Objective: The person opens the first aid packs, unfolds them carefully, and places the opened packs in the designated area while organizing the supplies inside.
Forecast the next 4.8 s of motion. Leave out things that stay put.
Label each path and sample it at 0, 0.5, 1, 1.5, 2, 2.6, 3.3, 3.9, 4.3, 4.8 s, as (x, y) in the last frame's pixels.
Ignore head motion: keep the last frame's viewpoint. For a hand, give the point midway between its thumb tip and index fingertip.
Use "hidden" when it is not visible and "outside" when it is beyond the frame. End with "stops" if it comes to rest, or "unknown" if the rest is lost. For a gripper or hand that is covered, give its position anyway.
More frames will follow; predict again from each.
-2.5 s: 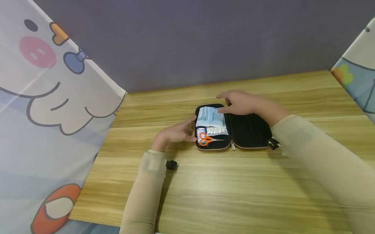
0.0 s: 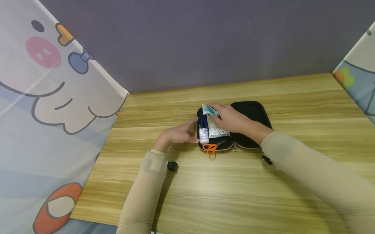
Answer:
white and blue gauze packet: (210, 111) (225, 106) (235, 114) (260, 118) (264, 117) (252, 118) stops
right hand: (209, 111) (225, 103) (245, 103) (274, 109) (277, 110) (263, 112) (259, 117) stops

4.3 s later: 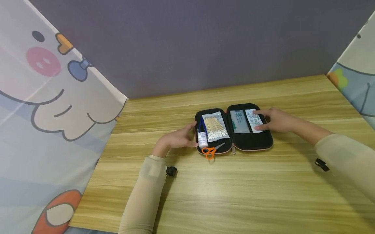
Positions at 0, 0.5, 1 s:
right hand: (257, 120) (258, 119) (250, 109)

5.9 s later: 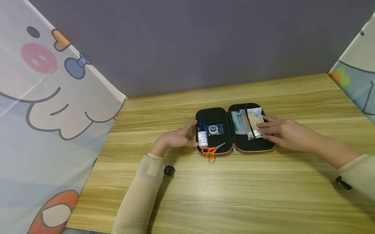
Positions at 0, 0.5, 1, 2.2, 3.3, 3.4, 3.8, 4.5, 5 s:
pack of cotton swabs: (253, 123) (251, 122) (251, 123) (243, 120) (243, 119) stops
right hand: (264, 136) (261, 135) (265, 137) (256, 129) (255, 127) (256, 127) (256, 122) (255, 124) (240, 114)

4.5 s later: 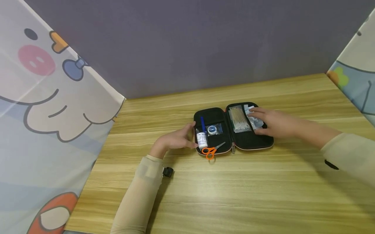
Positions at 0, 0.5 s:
right hand: (253, 124) (239, 114)

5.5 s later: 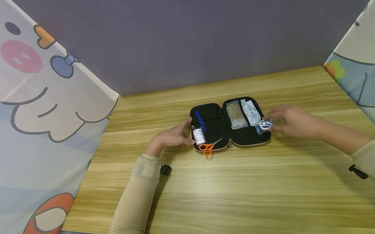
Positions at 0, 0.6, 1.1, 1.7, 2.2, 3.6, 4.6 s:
tape roll in clear wrapper: (265, 125) (261, 128) (254, 132) (252, 132) (252, 133) (244, 134) (244, 135)
right hand: (270, 126) (266, 130) (259, 134) (258, 133) (265, 134) (257, 135) (248, 119)

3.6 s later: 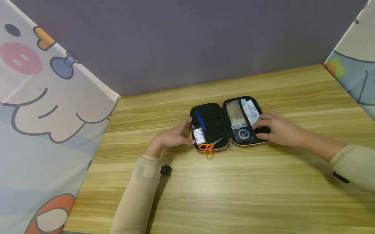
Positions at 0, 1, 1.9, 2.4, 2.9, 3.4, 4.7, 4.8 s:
orange-handled scissors: (209, 147) (209, 147) (209, 147) (209, 149) (210, 150) (207, 134) (217, 125) (217, 125)
right hand: (257, 135) (247, 119) (218, 130) (213, 152) (215, 153) (212, 138) (223, 126) (223, 126)

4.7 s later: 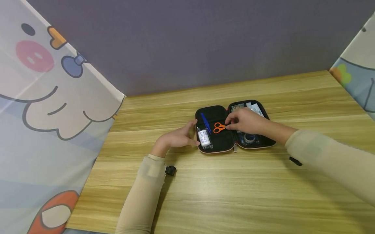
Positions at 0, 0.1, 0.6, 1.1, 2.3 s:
orange-handled scissors: (221, 127) (222, 127) (221, 126) (216, 124) (212, 124)
right hand: (228, 128) (228, 128) (229, 127) (222, 126) (221, 124)

